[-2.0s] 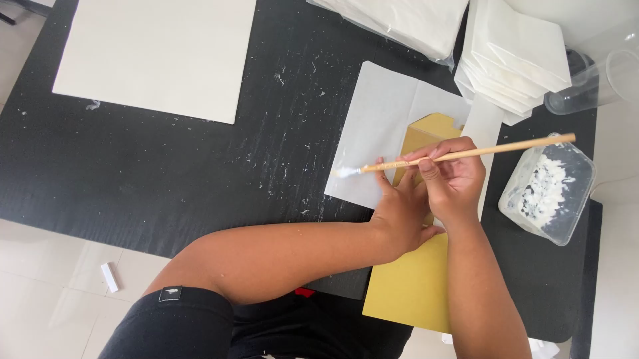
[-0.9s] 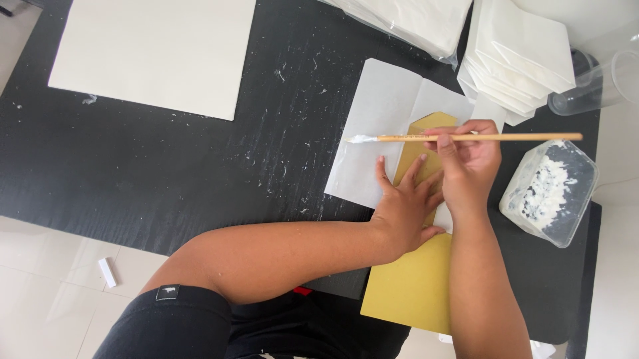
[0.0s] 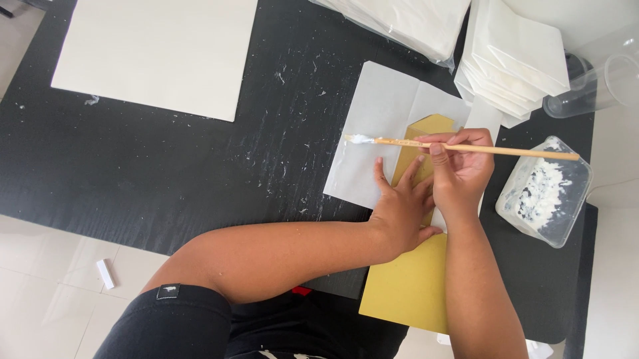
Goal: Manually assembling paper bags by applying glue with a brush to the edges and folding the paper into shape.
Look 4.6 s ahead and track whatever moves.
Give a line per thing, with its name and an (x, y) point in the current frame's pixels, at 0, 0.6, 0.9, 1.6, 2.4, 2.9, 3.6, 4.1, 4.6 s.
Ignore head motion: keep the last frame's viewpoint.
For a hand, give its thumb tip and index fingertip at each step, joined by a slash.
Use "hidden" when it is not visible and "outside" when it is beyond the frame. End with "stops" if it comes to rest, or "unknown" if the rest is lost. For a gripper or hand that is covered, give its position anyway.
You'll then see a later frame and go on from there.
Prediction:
wooden glue brush: (461, 148) (453, 153) (460, 150) (450, 148) (455, 151) (455, 138) (464, 150) (460, 158) outside
left hand: (438, 229)/(438, 191) (436, 230)/(434, 193) (437, 230)/(436, 194) (436, 230)/(434, 194) (436, 230)/(433, 194) (437, 230)/(436, 193) (437, 230)/(438, 192) (437, 230)/(436, 193) (440, 231)/(451, 186)
right hand: (433, 140)/(453, 143) (422, 150)/(444, 149) (427, 143)/(450, 143) (426, 146)/(449, 142) (425, 150)/(447, 147) (429, 130)/(449, 130) (425, 142)/(449, 142) (421, 151)/(440, 151) outside

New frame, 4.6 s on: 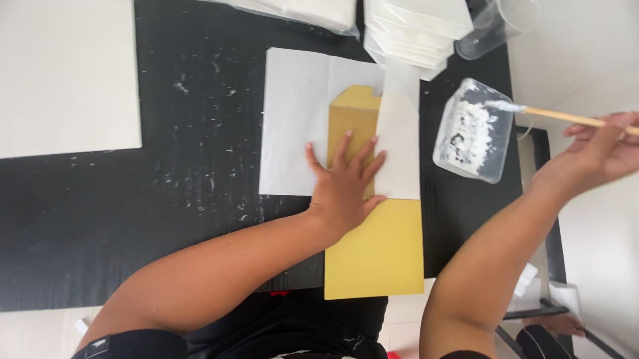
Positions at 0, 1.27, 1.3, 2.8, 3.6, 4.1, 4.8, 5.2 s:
wooden glue brush: (584, 120) (580, 102) (581, 103) (607, 120) (492, 95) (370, 54) (363, 63) (362, 67)
right hand: (623, 115)/(612, 124) (539, 95)/(543, 97) (543, 95)/(546, 98) (592, 108)/(585, 107) (503, 83)/(492, 90) (348, 51)/(358, 56) (338, 70)/(350, 66) (335, 76)/(346, 71)

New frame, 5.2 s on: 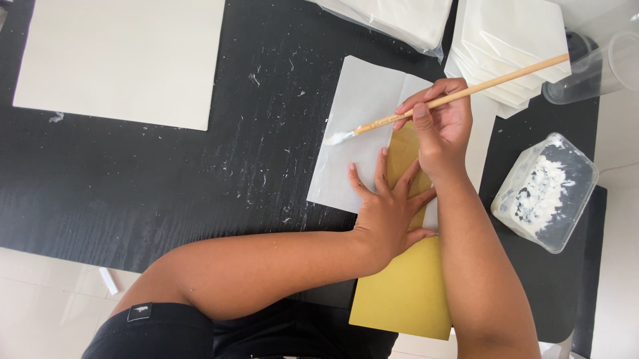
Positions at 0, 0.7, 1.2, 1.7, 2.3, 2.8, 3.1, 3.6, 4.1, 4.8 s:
wooden glue brush: (447, 99) (463, 92) (465, 88) (463, 84) (455, 79) (450, 79) (451, 79) (447, 75) (451, 81) (451, 76)
right hand: (416, 102)/(428, 98) (429, 86)/(440, 86) (434, 82)/(445, 83) (437, 78)/(449, 80) (427, 73)/(440, 77) (429, 72)/(439, 76) (434, 71)/(443, 76) (429, 69)/(436, 70) (435, 73)/(441, 76) (430, 65)/(437, 68)

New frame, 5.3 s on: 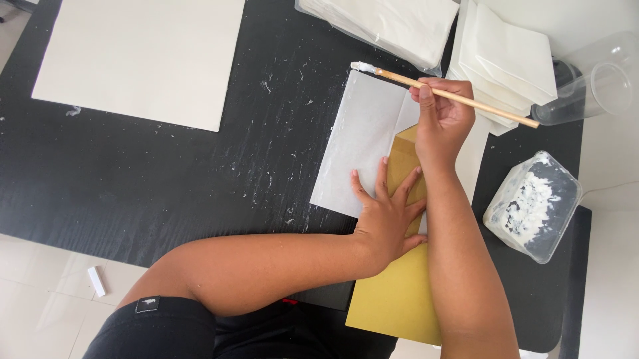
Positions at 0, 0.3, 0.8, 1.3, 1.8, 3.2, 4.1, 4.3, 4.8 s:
wooden glue brush: (445, 95) (449, 101) (460, 98) (452, 93) (452, 94) (575, 187) (589, 191) stops
creased white paper sheet: (387, 143) (387, 143) (387, 143) (387, 143) (387, 143) (387, 143) (387, 143) (387, 143) (378, 154)
left hand: (424, 240)/(426, 199) (426, 239)/(429, 198) (425, 240)/(430, 197) (426, 239)/(430, 196) (426, 239)/(431, 197) (424, 242)/(432, 199) (430, 243)/(433, 199) (430, 222)/(424, 182) (397, 97)/(390, 86)
right hand: (424, 84)/(431, 87) (431, 94)/(436, 100) (443, 89)/(447, 95) (432, 82)/(437, 86) (432, 82)/(436, 85) (621, 177)/outside (452, 168)/(457, 147) (452, 168)/(455, 147) (455, 174)/(452, 148)

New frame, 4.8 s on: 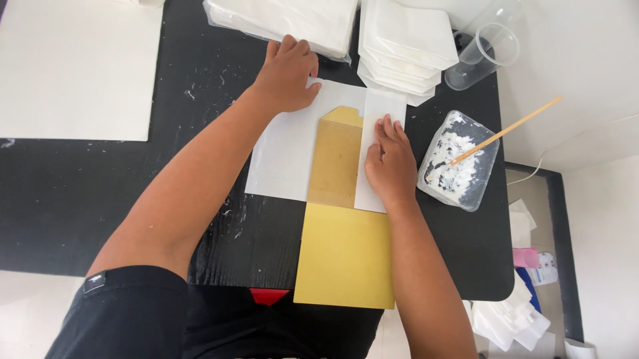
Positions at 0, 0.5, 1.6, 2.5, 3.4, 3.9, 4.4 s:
creased white paper sheet: (313, 140) (312, 139) (311, 140) (325, 140) (355, 142) stops
left hand: (318, 85)/(310, 76) (329, 90)/(315, 80) (292, 185)/(256, 114) (320, 206)/(312, 149) (333, 198)/(345, 166) (346, 205)/(354, 170) (358, 241)/(365, 199)

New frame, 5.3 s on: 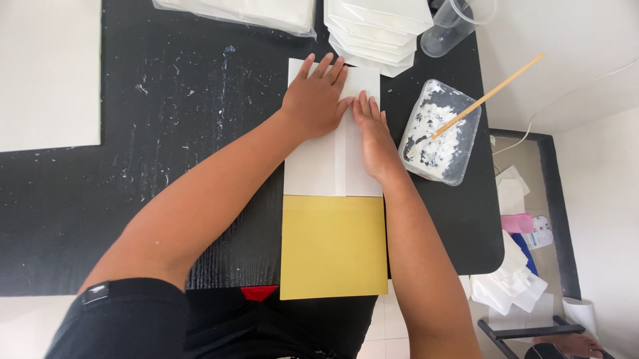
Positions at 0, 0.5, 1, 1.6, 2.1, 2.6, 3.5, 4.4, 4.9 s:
creased white paper sheet: (332, 133) (324, 135) (294, 143) (288, 138) (290, 139) (285, 133) (276, 128) (289, 134) (286, 132)
yellow cardboard template: (333, 205) (329, 211) (300, 221) (290, 215) (294, 212) (282, 212) stops
left hand: (352, 99)/(346, 68) (329, 248)/(336, 193) (305, 192)/(305, 151) (298, 245)/(302, 198) (309, 106)/(309, 78) (304, 161)/(312, 127) (302, 161)/(309, 125) (299, 105)/(300, 80) (287, 240)/(296, 201)
right hand: (362, 119)/(355, 97) (358, 126)/(352, 95) (329, 137)/(334, 109) (325, 133)/(323, 106) (322, 131)/(320, 105) (187, 235)/(154, 213) outside (314, 118)/(313, 95) (319, 117)/(315, 93)

